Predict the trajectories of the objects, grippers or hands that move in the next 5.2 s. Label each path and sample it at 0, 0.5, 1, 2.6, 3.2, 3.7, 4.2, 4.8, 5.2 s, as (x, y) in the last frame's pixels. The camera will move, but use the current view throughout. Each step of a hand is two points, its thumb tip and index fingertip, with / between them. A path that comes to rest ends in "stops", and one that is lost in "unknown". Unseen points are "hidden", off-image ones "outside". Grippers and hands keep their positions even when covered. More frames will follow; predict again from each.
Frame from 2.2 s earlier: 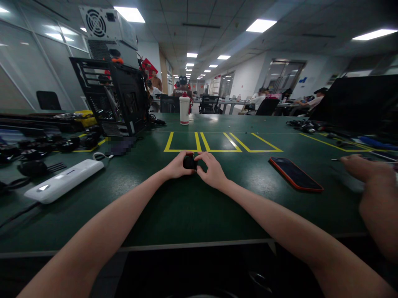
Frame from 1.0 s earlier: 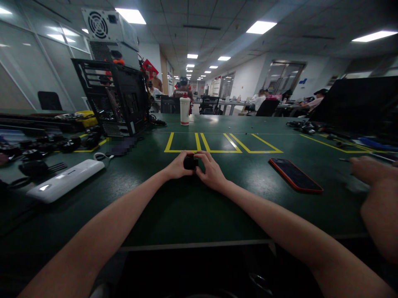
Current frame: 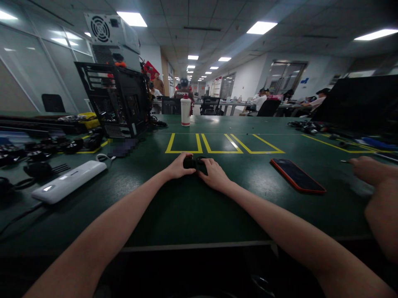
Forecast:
black cylindrical part: (188, 163) (190, 163) (190, 164) (153, 246) (179, 186) (190, 161) stops
small black ring cap: (201, 166) (204, 164) (207, 164) (177, 237) (252, 210) (196, 163) stops
left hand: (195, 171)/(194, 155) (193, 169)/(195, 155) (194, 172)/(196, 156) (155, 245)/(167, 225) unknown
right hand: (200, 171)/(201, 159) (201, 168)/(203, 156) (204, 167)/(205, 158) (160, 268)/(167, 215) (242, 211)/(236, 203) (195, 161)/(192, 158) (195, 167)/(193, 158) stops

